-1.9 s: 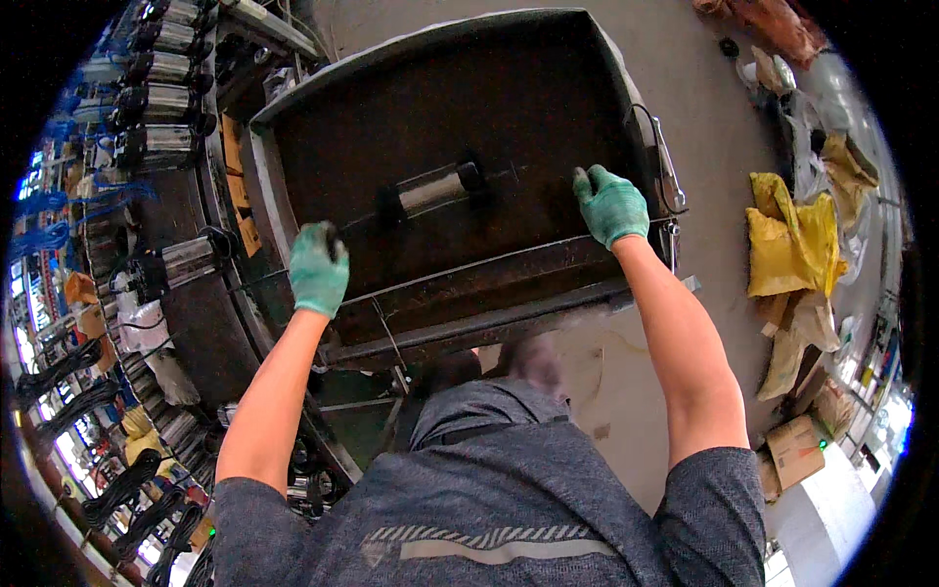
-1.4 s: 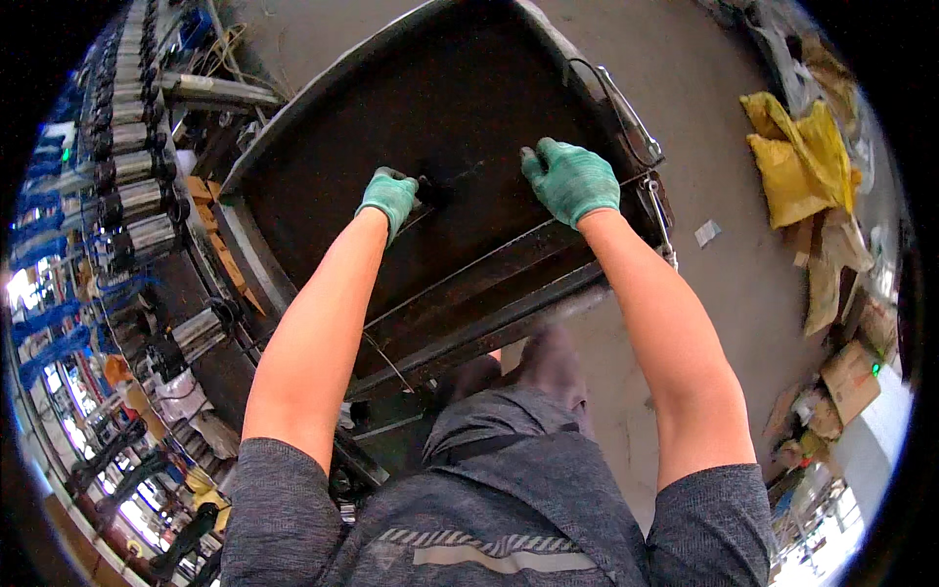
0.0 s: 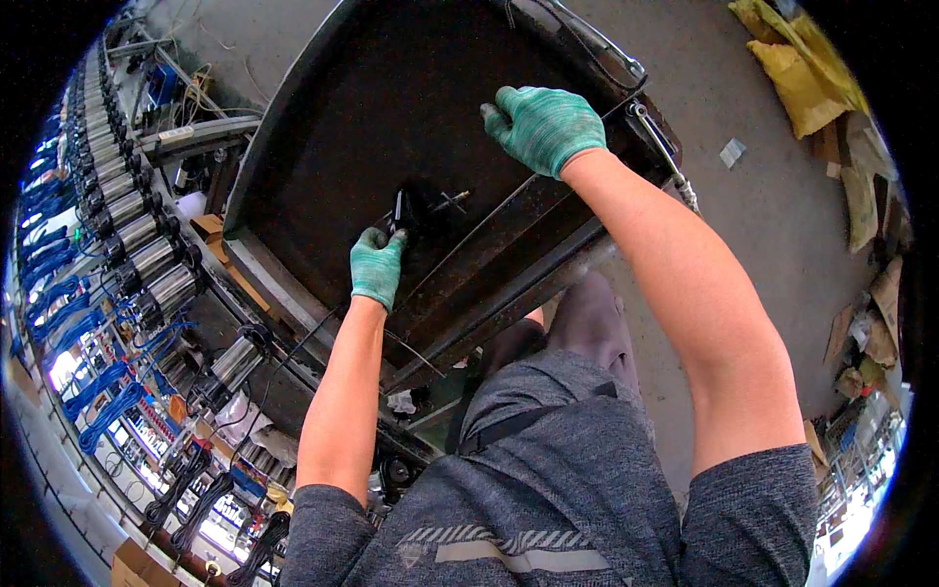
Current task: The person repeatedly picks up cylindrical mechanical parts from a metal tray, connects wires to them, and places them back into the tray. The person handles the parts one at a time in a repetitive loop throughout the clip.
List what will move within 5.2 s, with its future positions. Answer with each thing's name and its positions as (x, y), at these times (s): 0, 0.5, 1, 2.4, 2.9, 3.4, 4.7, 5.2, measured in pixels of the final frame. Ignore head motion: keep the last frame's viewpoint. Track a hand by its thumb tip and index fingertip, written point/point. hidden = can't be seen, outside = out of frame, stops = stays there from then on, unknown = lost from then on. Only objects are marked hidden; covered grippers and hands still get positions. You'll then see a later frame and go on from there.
steel pump motor with black ends and cable: (415, 210) (412, 211) (408, 214) (429, 346) (449, 317) (443, 328) (448, 320) (448, 323)
left hand: (402, 232)/(390, 244) (398, 236)/(389, 248) (396, 240)/(385, 253) (495, 344)/(466, 352) (387, 391)/(371, 381) (397, 380)/(380, 364) (386, 362)/(391, 355) (386, 362)/(385, 353)
right hand: (488, 111)/(514, 114) (489, 110)/(514, 114) (490, 108)/(516, 111) (519, 266)/(515, 259) (527, 254)/(525, 239) (433, 315)/(441, 296) (437, 295)/(449, 278) (433, 297)/(447, 280)

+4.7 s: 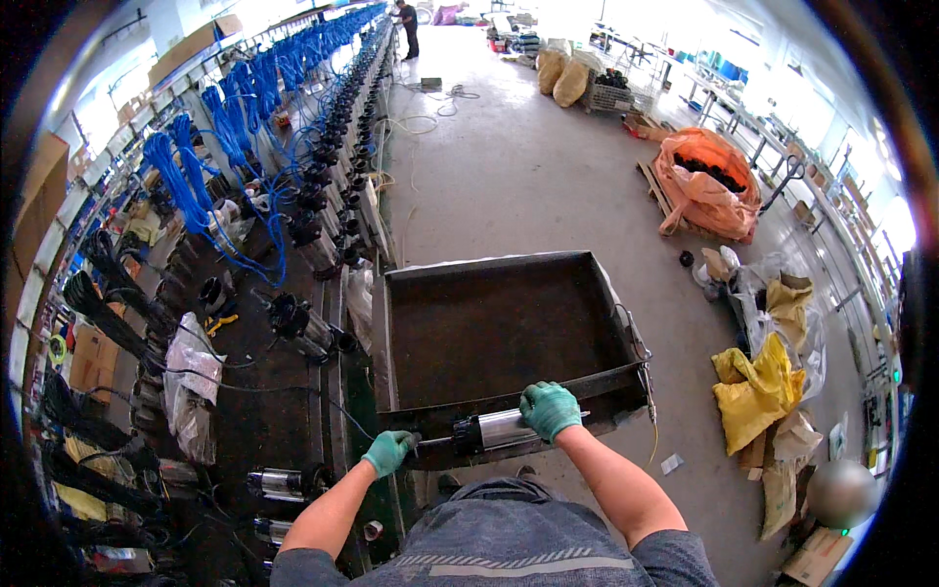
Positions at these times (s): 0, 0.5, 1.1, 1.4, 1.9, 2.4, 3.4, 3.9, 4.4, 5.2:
left hand: (418, 440)/(415, 443) (417, 441)/(418, 436) (409, 433)/(416, 446) (406, 426)/(410, 445) (406, 430)/(411, 444) (364, 418)/(367, 428) (481, 453)/(465, 412) stops
right hand: (524, 400)/(532, 398) (526, 398)/(533, 397) (529, 397)/(534, 395) (529, 397)/(534, 395) (529, 397)/(533, 395) (528, 397)/(533, 396) (582, 418)/(578, 416) (565, 415)/(572, 425) (568, 411)/(556, 409) (567, 404)/(558, 403)

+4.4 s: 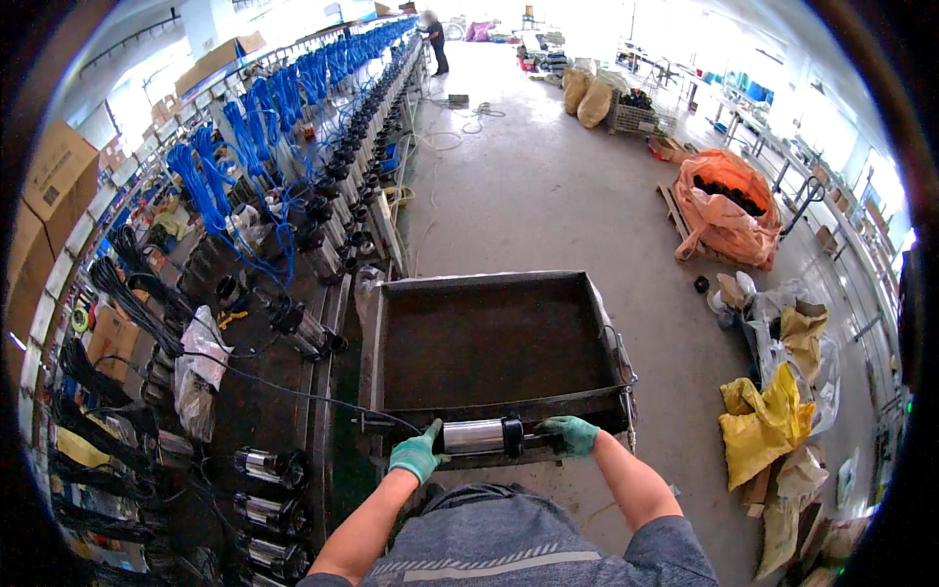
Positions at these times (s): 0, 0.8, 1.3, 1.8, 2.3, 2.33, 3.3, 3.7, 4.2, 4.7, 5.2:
steel pump motor with black ends and cable: (474, 436) (474, 436) (474, 435) (473, 436) (557, 413) (562, 413) (549, 416) (467, 441) (549, 417) (534, 415) (339, 424)
left hand: (450, 460)/(439, 419) (449, 458)/(439, 418) (450, 459)/(438, 418) (387, 419)/(391, 406) (402, 395)/(408, 373) (411, 397)/(418, 376) (419, 401)/(429, 389) (357, 425)/(365, 417) (419, 408)/(429, 395) (399, 402)/(409, 391) (231, 387)/(234, 376)
right hand: (543, 429)/(533, 427) (541, 422)/(535, 421) (543, 448)/(536, 432) (577, 423)/(574, 418) (623, 420)/(628, 416) (625, 422)/(631, 417) (578, 418)/(582, 414) (512, 431)/(526, 417) (575, 423)/(579, 419) (577, 426)/(581, 411) (433, 417)/(430, 414)

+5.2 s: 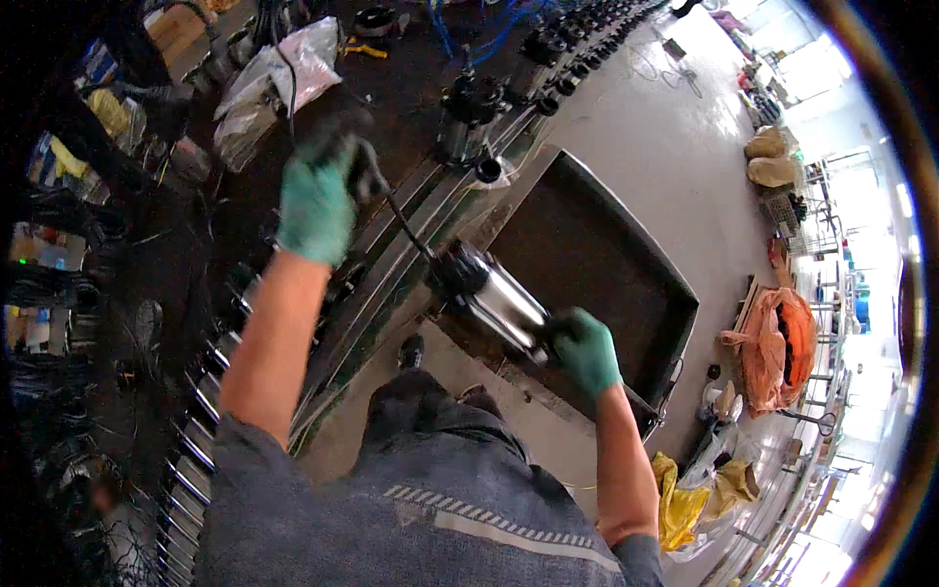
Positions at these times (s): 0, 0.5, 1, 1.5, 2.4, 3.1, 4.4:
steel pump motor with black ends and cable: (499, 301) (338, 197) (359, 206) stops
steel pump motor with black ends and cable: (468, 120) (468, 120) (479, 117) (484, 152) (541, 366) (530, 350) (531, 351)
left hand: (359, 141)/(371, 127) (264, 125)/(263, 117) (452, 88)/(448, 85) (511, 113)/(502, 143) (481, 304)/(481, 316) (507, 346)/(490, 318) (504, 349)/(488, 311)
right hand: (556, 337)/(552, 330) (371, 202)/(382, 197) (533, 362)/(534, 352) (565, 444)/(561, 436) (590, 390)/(597, 376) (610, 439)/(615, 444) (585, 399)/(583, 391)

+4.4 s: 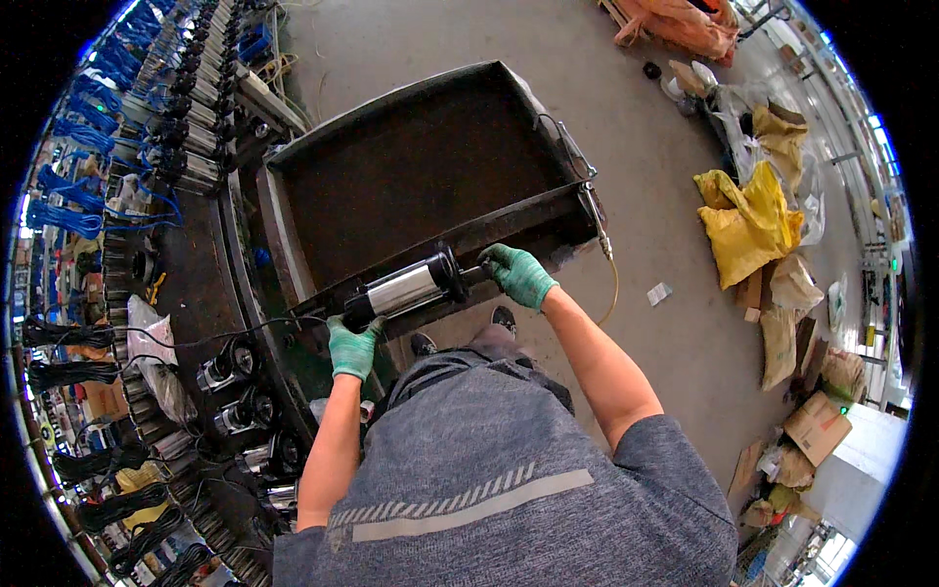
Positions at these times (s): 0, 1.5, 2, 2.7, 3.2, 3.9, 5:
metal air nozzle on yellow hose: (597, 223) (597, 223) (597, 223) (597, 223) (597, 223) (597, 223) (562, 278)
right hand: (488, 265)/(482, 260) (492, 240)/(480, 255) (489, 251)/(490, 255) (497, 266)/(487, 248) (488, 265)/(486, 253) (488, 247)/(486, 260) (527, 234)/(523, 237)

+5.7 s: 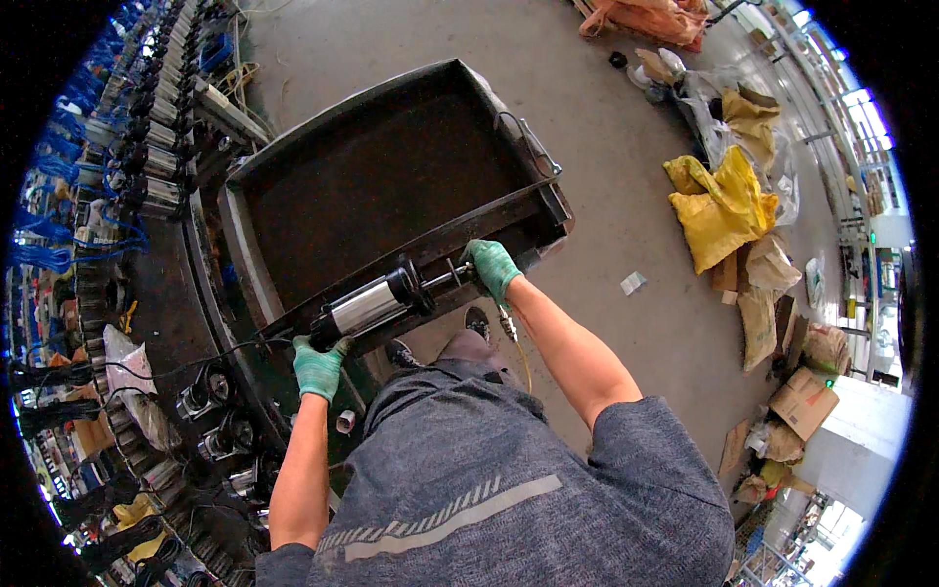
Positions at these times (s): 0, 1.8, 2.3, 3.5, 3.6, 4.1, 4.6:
metal air nozzle on yellow hose: (496, 305) (544, 226) stops
left hand: (348, 340)/(316, 334) (303, 344)/(298, 336) (269, 340)/(263, 326) (267, 347)/(271, 339) (277, 347)/(282, 338) (303, 339)/(313, 344) (310, 352)/(308, 323)
right hand: (469, 250)/(460, 261) (388, 260)/(396, 251) (399, 250)/(406, 246) stops

